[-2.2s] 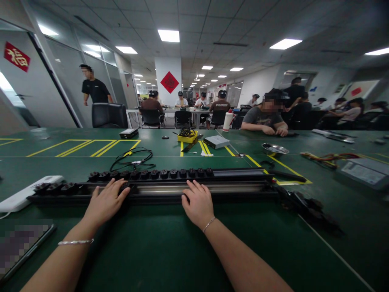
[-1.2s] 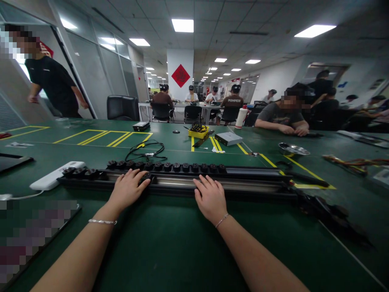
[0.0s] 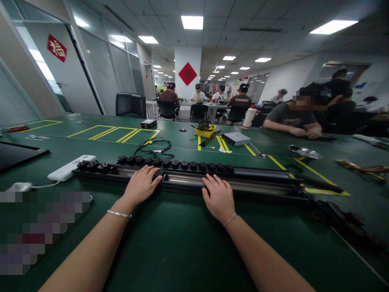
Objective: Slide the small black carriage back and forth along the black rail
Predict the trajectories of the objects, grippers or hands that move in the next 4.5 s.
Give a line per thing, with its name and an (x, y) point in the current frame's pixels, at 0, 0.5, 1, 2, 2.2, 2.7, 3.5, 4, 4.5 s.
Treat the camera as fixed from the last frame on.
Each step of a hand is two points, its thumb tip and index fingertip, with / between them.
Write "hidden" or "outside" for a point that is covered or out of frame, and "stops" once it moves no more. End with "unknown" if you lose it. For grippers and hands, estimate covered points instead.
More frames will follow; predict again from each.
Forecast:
small black carriage: (160, 174) (162, 174) (163, 175) (167, 175) (169, 175) (169, 175) (172, 176) stops
left hand: (161, 177)/(159, 169) (163, 178)/(160, 169) (164, 178)/(163, 170) (169, 178)/(167, 170) (170, 178)/(168, 170) (169, 177)/(169, 171) (172, 178)/(174, 168) stops

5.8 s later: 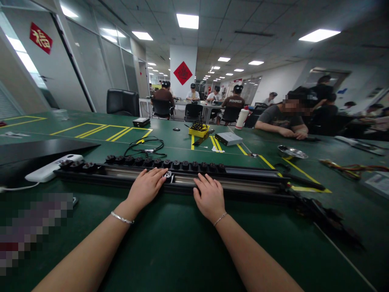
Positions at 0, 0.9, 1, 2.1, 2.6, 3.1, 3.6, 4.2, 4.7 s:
small black carriage: (168, 176) (172, 177) (172, 177) (174, 178) (175, 178) (175, 177) (177, 178) (180, 178) (182, 178)
left hand: (165, 178)/(168, 169) (169, 181)/(171, 170) (169, 181)/(171, 170) (175, 187)/(174, 170) (174, 188)/(175, 170) (175, 188)/(175, 170) (176, 189)/(177, 171) (180, 190)/(180, 171) (179, 189)/(181, 171)

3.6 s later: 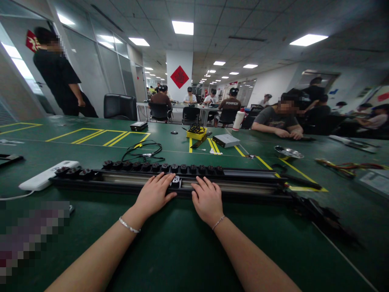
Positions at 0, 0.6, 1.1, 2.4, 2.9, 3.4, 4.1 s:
small black carriage: (176, 182) (179, 182) (180, 182) (180, 183) (181, 184) (182, 184) (185, 183)
left hand: (175, 194)/(175, 175) (178, 194)/(178, 175) (178, 194)/(179, 175) (178, 194)/(178, 180) (177, 194)/(179, 181) stops
right hand: (194, 191)/(191, 185) (193, 191)/(191, 186) (193, 192)/(191, 187) (190, 199)/(182, 182) (191, 199)/(183, 182) (190, 198)/(184, 183) (192, 191)/(188, 179)

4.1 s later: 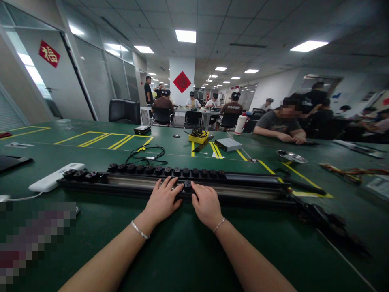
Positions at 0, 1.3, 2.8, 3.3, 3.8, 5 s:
small black carriage: (187, 187) (190, 186) (193, 187) (194, 188) (198, 188) (198, 187)

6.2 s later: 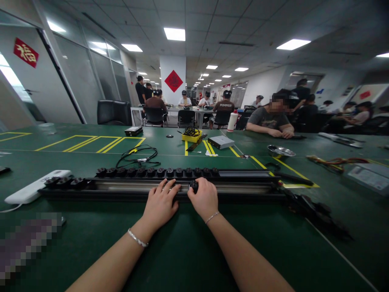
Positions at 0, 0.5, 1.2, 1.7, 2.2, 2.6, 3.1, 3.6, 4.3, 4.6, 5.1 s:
small black carriage: (194, 186) (195, 186) (198, 186) (198, 186) (200, 185) (200, 185) (202, 185) (202, 185) (205, 186) stops
right hand: (193, 188)/(194, 184) (194, 188)/(195, 185) (197, 188)/(198, 185) (197, 188)/(199, 186) (199, 188)/(200, 185) (199, 188)/(199, 184) (200, 188)/(200, 183) (201, 188)/(201, 183) (203, 188)/(203, 184) stops

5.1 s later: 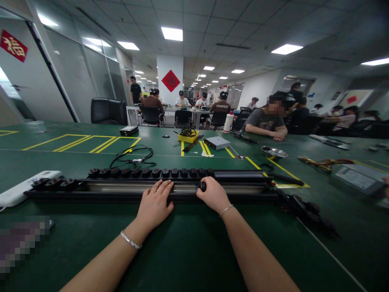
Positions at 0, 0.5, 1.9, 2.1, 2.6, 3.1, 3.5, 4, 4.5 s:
left hand: (170, 200)/(174, 183) (170, 201)/(173, 183) (172, 201)/(177, 183) (180, 203)/(183, 183) (184, 200)/(188, 184) (186, 201)/(190, 185) (187, 200)/(189, 183) stops
right hand: (201, 189)/(201, 184) (202, 189)/(202, 185) (202, 189)/(202, 182) (200, 188)/(201, 181) (196, 188)/(199, 177) (197, 187)/(198, 181) (200, 187)/(201, 181) (201, 185)/(202, 183) (204, 186)/(205, 182)

